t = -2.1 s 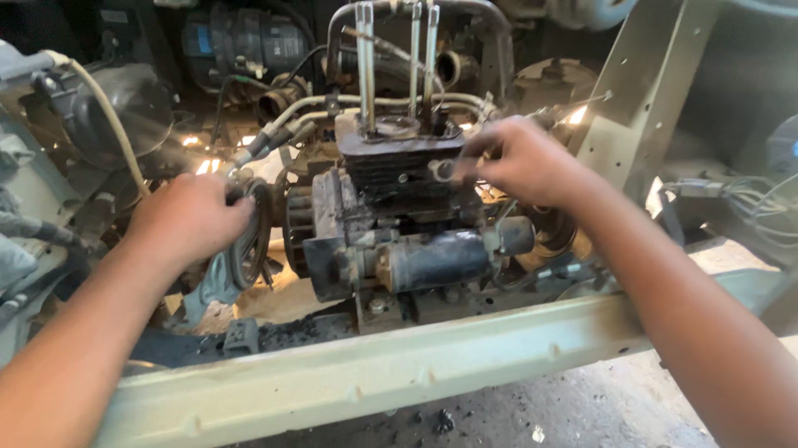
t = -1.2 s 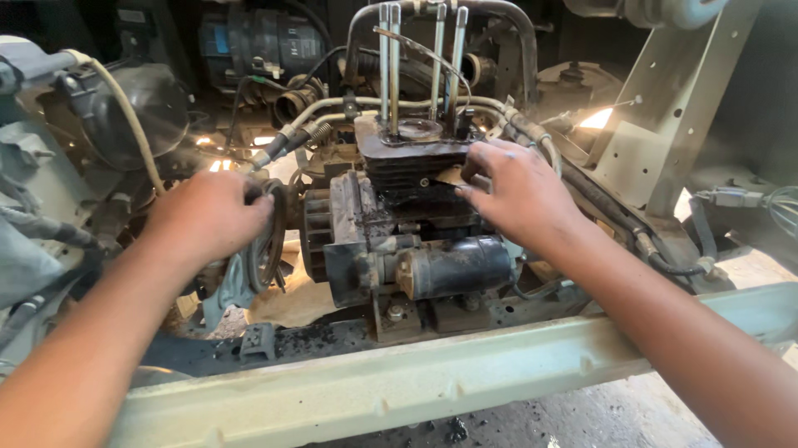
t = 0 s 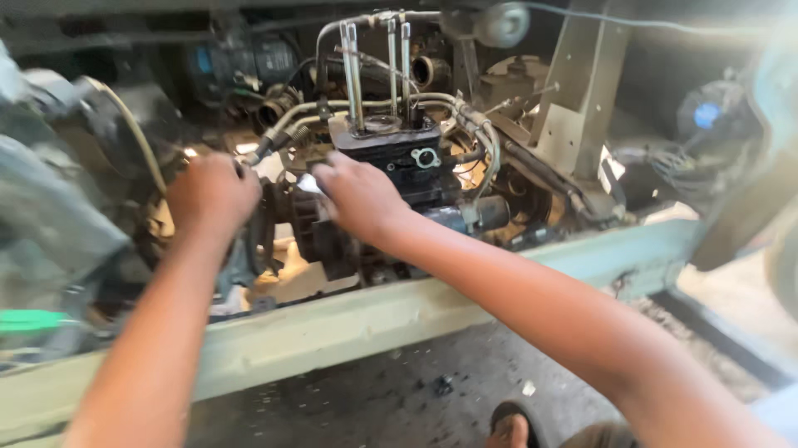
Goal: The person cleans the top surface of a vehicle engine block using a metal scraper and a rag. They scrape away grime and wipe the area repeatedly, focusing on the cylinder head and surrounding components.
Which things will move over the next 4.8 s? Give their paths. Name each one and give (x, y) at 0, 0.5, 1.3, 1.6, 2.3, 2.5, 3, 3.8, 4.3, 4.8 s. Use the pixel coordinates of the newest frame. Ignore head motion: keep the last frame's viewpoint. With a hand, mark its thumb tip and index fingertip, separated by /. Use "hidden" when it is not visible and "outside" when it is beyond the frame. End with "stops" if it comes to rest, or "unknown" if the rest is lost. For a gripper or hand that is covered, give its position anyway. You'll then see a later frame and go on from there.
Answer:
flat metal scraper blade: (309, 184) (296, 192) (329, 189) (340, 188) (396, 179) (358, 159) (345, 165) (335, 172) (364, 169) hidden
left hand: (244, 175)/(230, 178) (216, 194)/(199, 196) (292, 213)/(297, 186) (283, 195)/(288, 184) (318, 208)/(315, 194) (348, 195)/(336, 181) (321, 178)/(314, 163) (336, 173)/(311, 193) (356, 175)/(335, 187) (351, 187)/(350, 194)
right hand: (326, 200)/(329, 190) (302, 205)/(315, 190) (313, 204)/(317, 188) (358, 196)/(360, 174) (414, 185)/(403, 168) (371, 159)/(364, 145) (421, 120)/(423, 110) (415, 137)/(422, 128) (410, 147)/(417, 137) (416, 137)/(425, 129)

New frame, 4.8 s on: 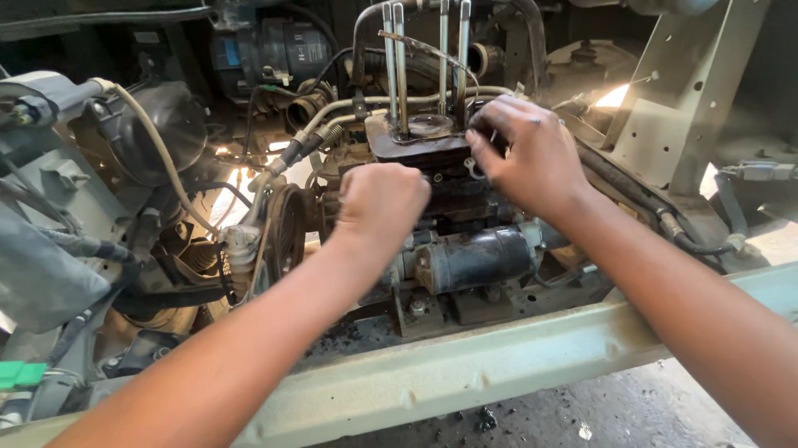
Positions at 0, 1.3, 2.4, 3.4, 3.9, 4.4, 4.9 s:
flat metal scraper blade: hidden (422, 182) (429, 193) (429, 180) (434, 183) (438, 185) (443, 187)
left hand: (385, 197)/(384, 206) (419, 186)/(387, 204) (429, 192)/(392, 197) (424, 187)/(387, 201) (407, 203)/(407, 206) (465, 213)/(439, 227) (449, 188)/(418, 203)
right hand: (472, 139)/(483, 129) (484, 128)/(495, 124) (493, 115)/(504, 115) (486, 123)/(499, 121) (484, 127)/(493, 124) (488, 121)/(501, 118) (491, 122)/(503, 116)

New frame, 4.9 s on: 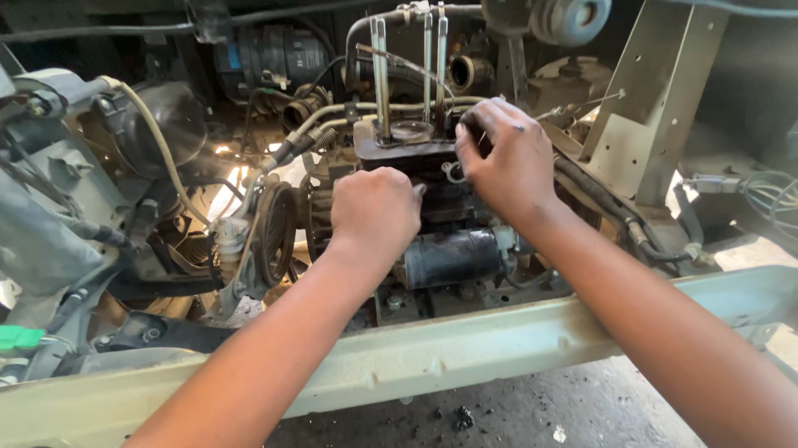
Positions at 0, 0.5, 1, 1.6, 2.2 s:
flat metal scraper blade: (419, 190) (427, 192) (420, 197) (417, 207) (425, 195)
left hand: (424, 191)/(396, 204) (431, 195)/(396, 206) (422, 196)/(389, 205) (422, 210)/(387, 212) (429, 197)/(397, 212)

